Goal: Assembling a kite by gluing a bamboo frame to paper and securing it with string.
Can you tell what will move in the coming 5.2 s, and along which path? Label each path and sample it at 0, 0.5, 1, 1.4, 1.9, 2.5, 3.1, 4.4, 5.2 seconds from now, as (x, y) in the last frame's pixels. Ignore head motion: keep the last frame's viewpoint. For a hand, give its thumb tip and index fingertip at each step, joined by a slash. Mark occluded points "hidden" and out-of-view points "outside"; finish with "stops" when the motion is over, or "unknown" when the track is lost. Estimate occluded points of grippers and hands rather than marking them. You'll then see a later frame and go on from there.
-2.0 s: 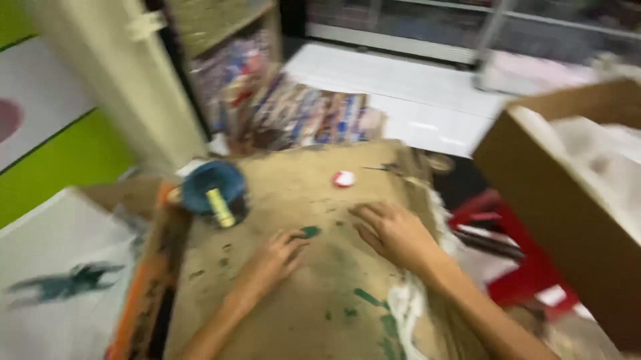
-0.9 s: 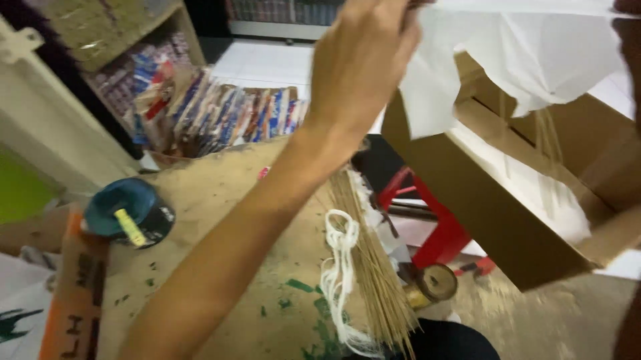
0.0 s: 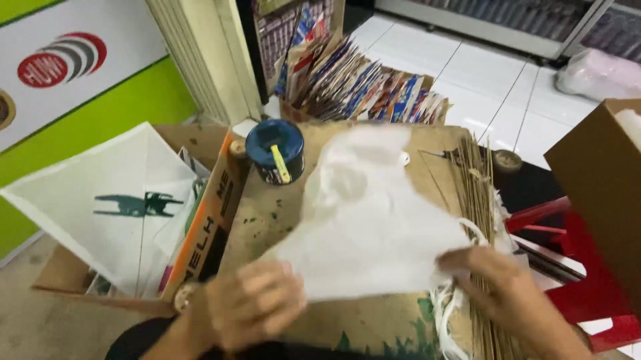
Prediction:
white paper sheet: (366, 225) (349, 249) (345, 267) stops
white string bundle: (456, 290) (456, 290) (456, 290) (456, 290) (456, 290) (456, 290) (456, 290) (456, 290) (471, 255)
left hand: (297, 301)/(301, 292) (271, 329)/(299, 319) (322, 247)/(329, 213) (312, 251)/(317, 211) (341, 253)/(347, 212) (306, 216)/(303, 189) (272, 183)/(260, 175) (280, 186)/(272, 168) (470, 251)/(475, 228)
right hand: (454, 279)/(442, 272) (428, 316)/(422, 314) (374, 284)/(371, 262) (357, 285)/(366, 229) (345, 234)/(356, 198) (331, 234)/(343, 198) (329, 193)/(335, 171) (352, 171)/(358, 144) (501, 237)/(502, 234)

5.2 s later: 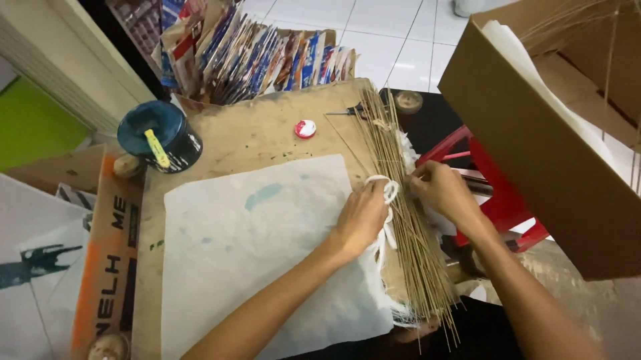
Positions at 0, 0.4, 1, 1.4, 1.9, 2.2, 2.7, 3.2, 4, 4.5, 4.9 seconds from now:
white string bundle: (385, 210) (385, 159) (281, 81) (245, 141) (168, 162) (49, 205) hidden hidden hidden hidden hidden
bundle of bamboo sticks: (409, 225) (409, 225) (409, 225) (409, 225) (409, 225) (409, 225) (409, 225) (409, 225) (411, 207) (408, 206) (402, 207)
left hand: (387, 205)/(386, 181) (377, 147)/(377, 139) (221, 56)/(228, 41) (232, 146)/(244, 122) (164, 165)/(166, 159) (16, 200)/(17, 194) (97, 221)/(90, 218) (389, 173)/(370, 173) (409, 165)/(402, 175) (412, 166)/(392, 175) (406, 162)/(402, 172)
right hand: (410, 183)/(412, 179) (410, 174)/(413, 159) (355, 161)/(341, 175) (207, 118)/(209, 118) (134, 164)/(143, 157) (70, 199)/(84, 176) (159, 195)/(159, 184) (403, 159)/(406, 156) (390, 191)/(405, 179) (381, 191)/(401, 182) (377, 191)/(391, 181)

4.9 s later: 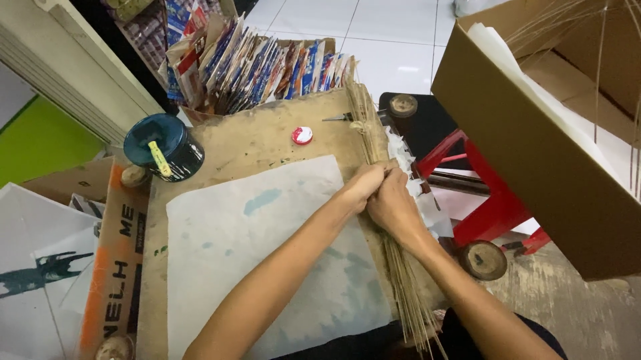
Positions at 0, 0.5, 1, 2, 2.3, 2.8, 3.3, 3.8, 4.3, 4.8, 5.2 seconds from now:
bundle of bamboo sticks: (388, 205) (365, 202) (307, 205) outside outside outside (52, 259) (88, 230) (92, 221) hidden hidden
single bamboo stick: hidden (365, 48) (347, 33) hidden hidden hidden (101, 248) (77, 220) (101, 230) stops
white kite with green print: (42, 272) (42, 272) (42, 272) (42, 272) (42, 272) (42, 272) (42, 272) (42, 272) (56, 263) (25, 270) (34, 269)
left hand: (401, 163)/(399, 173) (373, 155)/(370, 164) (343, 166)/(335, 180) outside outside (22, 255)/(34, 243) (97, 255)/(108, 244) (113, 242)/(106, 218) (124, 228)/(111, 218) (75, 233)/(29, 219) (258, 255)/(254, 222)
right hand: (373, 192)/(386, 182) (410, 95)/(412, 70) (379, 67)/(377, 76) outside outside outside (82, 237)/(82, 222) (131, 224)/(133, 211) (193, 228)/(181, 209) (328, 212)/(324, 187) (316, 229)/(321, 189)

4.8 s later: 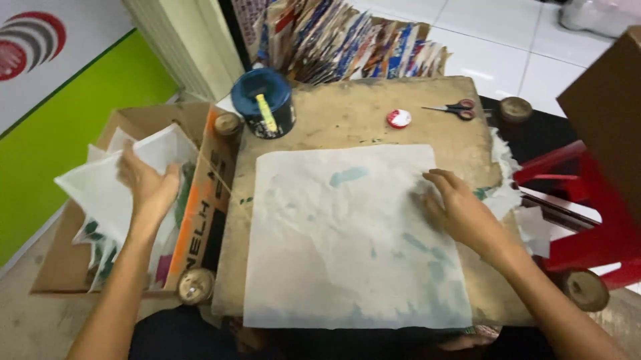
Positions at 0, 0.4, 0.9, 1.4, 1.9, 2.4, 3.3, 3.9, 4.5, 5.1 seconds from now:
single bamboo stick: (210, 168) (210, 168) (210, 168) (194, 178) (196, 184) (197, 190) stops
white paper scraps: (508, 195) (508, 195) (508, 195) (508, 195) (508, 195) (505, 177) (505, 149) (513, 173) stops
left hand: (174, 167)/(139, 144) (344, 226)/(340, 193) (228, 205)/(213, 191) (209, 203)/(203, 202) (351, 237)/(344, 192) (350, 236)/(345, 191) (356, 232)/(345, 192) (351, 233)/(338, 188) (473, 193)/(469, 191) outside
right hand: (422, 200)/(422, 173) (401, 214)/(410, 175) (411, 210)/(416, 170) (410, 204)/(420, 171) (398, 209)/(401, 171) (520, 200)/(498, 181) (498, 182)/(499, 147) (403, 214)/(414, 179) outside outside

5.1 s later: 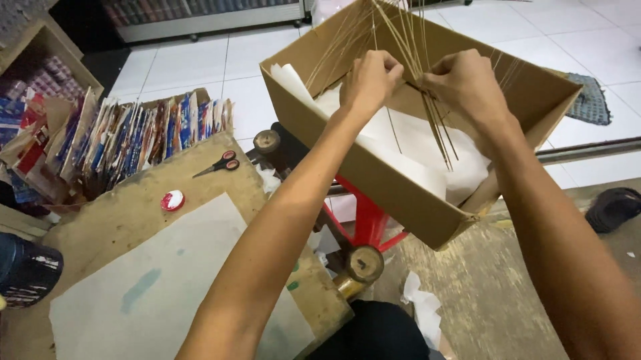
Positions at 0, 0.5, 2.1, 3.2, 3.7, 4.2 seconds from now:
bamboo kite frame: (416, 70) (432, 26) (387, 51) (59, 238) (131, 274) (177, 285)
left hand: (395, 70)/(400, 77) (394, 22)/(399, 30) unknown
right hand: (421, 76)/(425, 85) (452, 40)/(451, 52) (465, 108)/(460, 104) outside (206, 225)/(214, 209) (244, 275)/(251, 278)

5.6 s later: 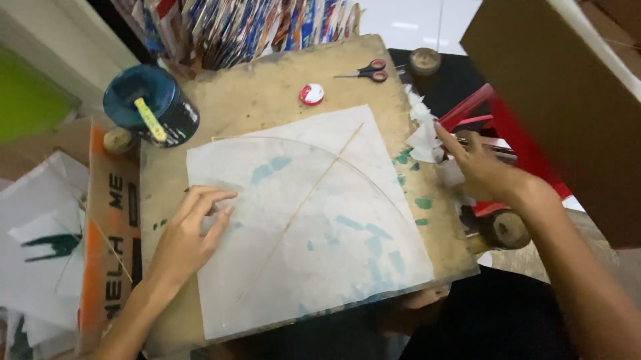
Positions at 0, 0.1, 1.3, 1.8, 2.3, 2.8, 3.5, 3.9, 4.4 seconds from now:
white paper scraps: (426, 138) (426, 138) (423, 151) (444, 157) (447, 163) (450, 180) (469, 147) (466, 120) (433, 136)
left hand: (230, 210)/(236, 196) (239, 207)/(244, 194) (405, 94)/(408, 88) (435, 137)/(440, 131) (425, 130)/(429, 120) (439, 183)/(438, 162) (443, 124)/(458, 121) (494, 138)/(461, 116) (440, 152)/(446, 109)
right hand: (461, 194)/(435, 126) (462, 191)/(434, 121) (439, 173)/(444, 147) (440, 171)/(444, 152) (464, 196)/(476, 172) (464, 220)/(450, 180) (480, 171)/(481, 137) (459, 154)/(476, 115) (454, 213)/(456, 195)

